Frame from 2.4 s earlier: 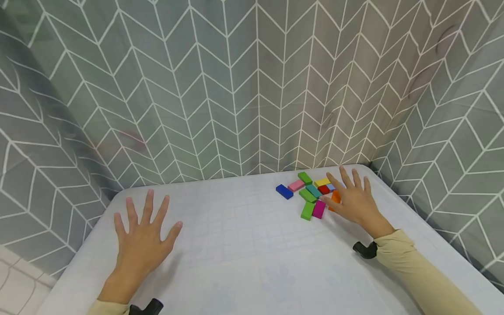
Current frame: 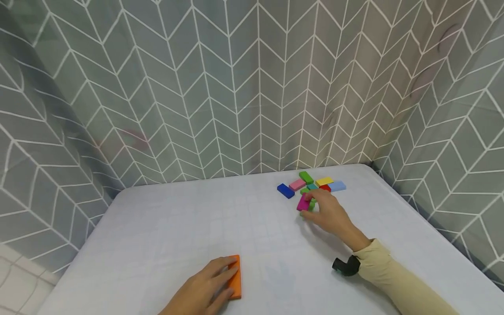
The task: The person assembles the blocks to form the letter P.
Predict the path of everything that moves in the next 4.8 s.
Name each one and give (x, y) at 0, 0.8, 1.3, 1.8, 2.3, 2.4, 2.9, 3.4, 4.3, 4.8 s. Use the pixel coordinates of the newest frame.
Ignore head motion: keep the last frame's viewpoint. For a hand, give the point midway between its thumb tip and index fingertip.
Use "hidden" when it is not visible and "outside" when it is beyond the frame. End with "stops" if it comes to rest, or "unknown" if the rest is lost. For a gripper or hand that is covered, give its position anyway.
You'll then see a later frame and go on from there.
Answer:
magenta block: (304, 203) (233, 244) (236, 261) stops
green block: (312, 206) (312, 206) (312, 206) (309, 214) (270, 220) (258, 222) (235, 230) (231, 242) stops
green block: (305, 191) (305, 191) (305, 191) (305, 191) (305, 191) (305, 191) (305, 191) (305, 191) (311, 203) (253, 214)
left hand: (235, 282) (236, 281) (234, 268) (231, 266) (234, 274) (235, 275) (235, 278) (236, 268) (236, 271) (238, 273)
right hand: (302, 210) (234, 249) (259, 224) (306, 218) (268, 225) (256, 226) (231, 235) (240, 232) (309, 205) (251, 217)

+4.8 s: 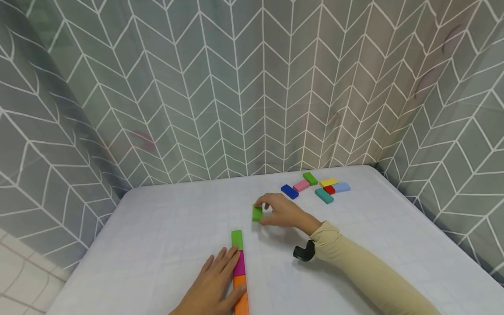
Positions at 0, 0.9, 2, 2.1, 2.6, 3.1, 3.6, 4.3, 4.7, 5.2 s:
green block: (257, 214) (236, 223) stops
teal block: (324, 195) (324, 195) (321, 201) (320, 202) (286, 205) (242, 207) (235, 205) stops
left hand: (243, 272) (242, 272) (240, 285) (242, 284) (242, 282) (241, 276) stops
right hand: (256, 216) (239, 222) (319, 204) (318, 205) (286, 207) (241, 210) (232, 207) (265, 202) (304, 190) (327, 186)

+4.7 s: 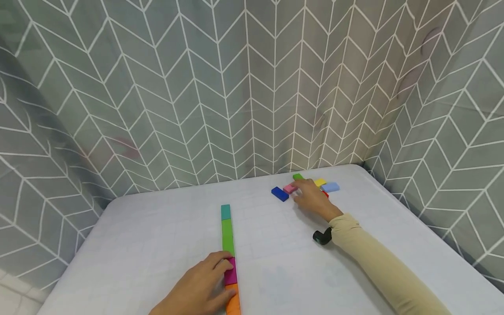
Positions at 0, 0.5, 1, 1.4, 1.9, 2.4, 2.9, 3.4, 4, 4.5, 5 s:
yellow block: (320, 182) (314, 185) (311, 185) (288, 187) (249, 196) (236, 200) stops
dark blue block: (280, 193) (280, 193) (280, 193) (280, 193) (280, 193) (280, 193) (274, 193) (269, 192) (252, 199) stops
right hand: (293, 191) (316, 187) (310, 186) (285, 188) (244, 199) (232, 203) (264, 192) (268, 194) (252, 195) (266, 202) (268, 202)

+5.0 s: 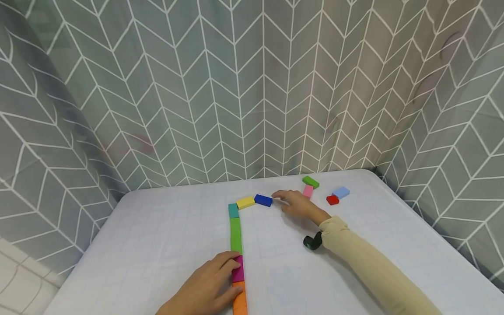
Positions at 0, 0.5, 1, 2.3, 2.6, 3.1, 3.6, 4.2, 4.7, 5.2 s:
pink block: (308, 191) (308, 196) (295, 202) (277, 208) stops
light blue block: (341, 192) (341, 192) (341, 192) hidden (341, 195) (309, 195) (280, 223) stops
right hand: (277, 202) (306, 200) (292, 205) (327, 192) (342, 197) (310, 198) (280, 226) (276, 229) (282, 217) (311, 191)

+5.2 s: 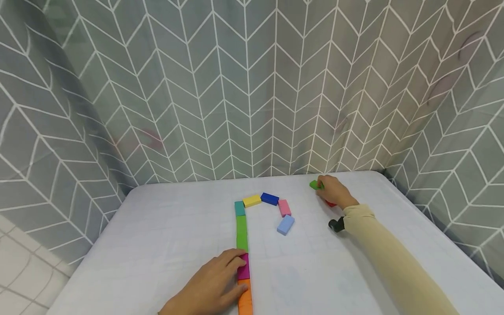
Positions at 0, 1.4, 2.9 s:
green block: (316, 185) (272, 237) (272, 237)
right hand: (318, 191) (275, 241) (322, 204)

